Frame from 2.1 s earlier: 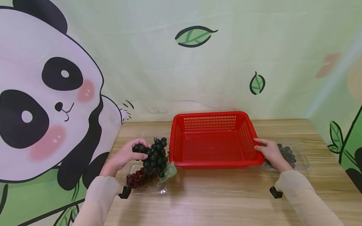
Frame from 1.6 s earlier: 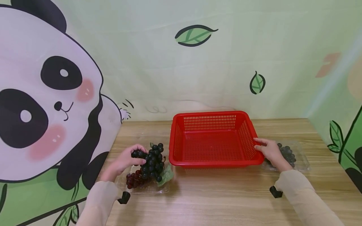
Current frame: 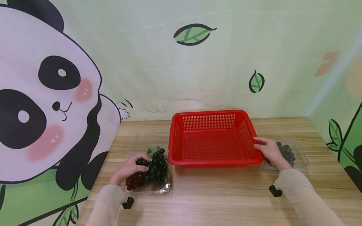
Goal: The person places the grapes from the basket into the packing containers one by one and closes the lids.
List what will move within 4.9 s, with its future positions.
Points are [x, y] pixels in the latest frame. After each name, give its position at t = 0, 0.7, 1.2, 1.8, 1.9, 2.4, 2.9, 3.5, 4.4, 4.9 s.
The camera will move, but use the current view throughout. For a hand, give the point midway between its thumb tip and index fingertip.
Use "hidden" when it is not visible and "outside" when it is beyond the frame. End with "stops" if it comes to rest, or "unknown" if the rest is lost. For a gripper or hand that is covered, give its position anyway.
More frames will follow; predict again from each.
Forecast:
bunch of black grapes: [155, 169] [154, 172] [154, 174] [154, 174] [154, 174] [153, 175] [155, 175] [155, 175] [161, 172] [162, 171]
left hand: [150, 161] [148, 165] [147, 166] [148, 168] [148, 168] [146, 166] [144, 153] [155, 155] [166, 166] [167, 165]

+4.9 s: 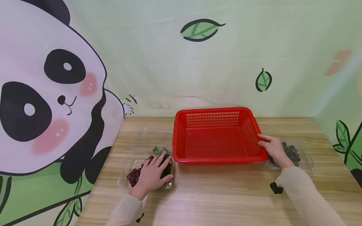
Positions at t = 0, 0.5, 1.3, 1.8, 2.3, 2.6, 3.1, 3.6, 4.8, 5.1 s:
bunch of black grapes: [165, 168] [166, 168] [158, 171] stops
red plastic basket: [218, 136] [219, 134] [219, 134] [219, 134] [219, 134] [219, 134] [219, 134] [221, 129] stops
left hand: [170, 162] [171, 158] [137, 146] [134, 148] unknown
right hand: [251, 136] [251, 133] [248, 129] [240, 127] [219, 143] [217, 149] [216, 153] [217, 148] [216, 143] [209, 142]

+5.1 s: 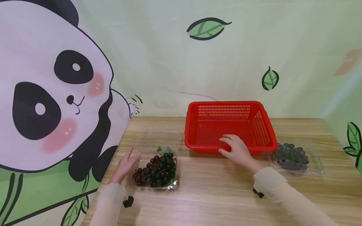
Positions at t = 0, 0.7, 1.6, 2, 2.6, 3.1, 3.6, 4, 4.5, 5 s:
bunch of black grapes: [162, 171] [162, 171] [166, 172] [170, 174] [172, 177] stops
bunch of red grapes: [140, 176] [140, 176] [145, 179] [148, 183] [150, 188] stops
clear plastic clamshell container: [154, 170] [154, 170] [158, 171] [161, 174] stops
left hand: [137, 146] [139, 147] [139, 150] [137, 154] [137, 157] [135, 151] [137, 149] [137, 148] [135, 147] [133, 145]
right hand: [214, 143] [188, 157] [178, 168] [182, 170] [184, 169] [180, 159] [178, 153] [177, 150] stops

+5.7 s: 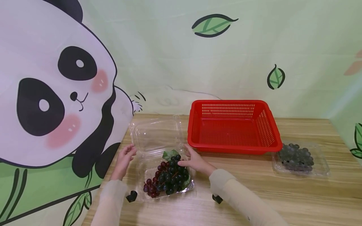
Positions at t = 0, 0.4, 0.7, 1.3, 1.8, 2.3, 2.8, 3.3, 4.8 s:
left hand: [137, 144] [137, 145] [136, 147] [135, 145] [136, 148] [136, 153] [137, 156] [138, 161] [140, 166]
right hand: [179, 149] [180, 150] [180, 149] [181, 149] [181, 148] [184, 147] [186, 147] [186, 155] [187, 167]

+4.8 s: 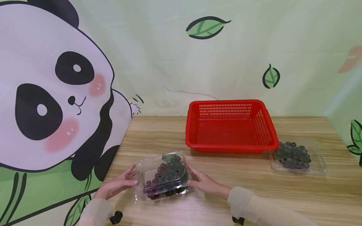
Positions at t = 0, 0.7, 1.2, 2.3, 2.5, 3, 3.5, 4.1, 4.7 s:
left hand: [138, 168] [134, 159] [132, 156] [137, 147] [137, 147] [138, 146] [137, 148] [147, 154] [161, 160]
right hand: [185, 168] [185, 165] [184, 156] [183, 146] [183, 147] [183, 155] [181, 164] stops

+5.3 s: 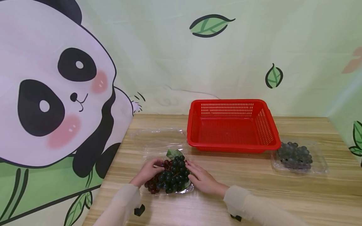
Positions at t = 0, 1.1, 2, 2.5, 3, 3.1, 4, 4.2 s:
left hand: [164, 161] [159, 163] [151, 162] [165, 154] [173, 157] [174, 157] [136, 134] [128, 130]

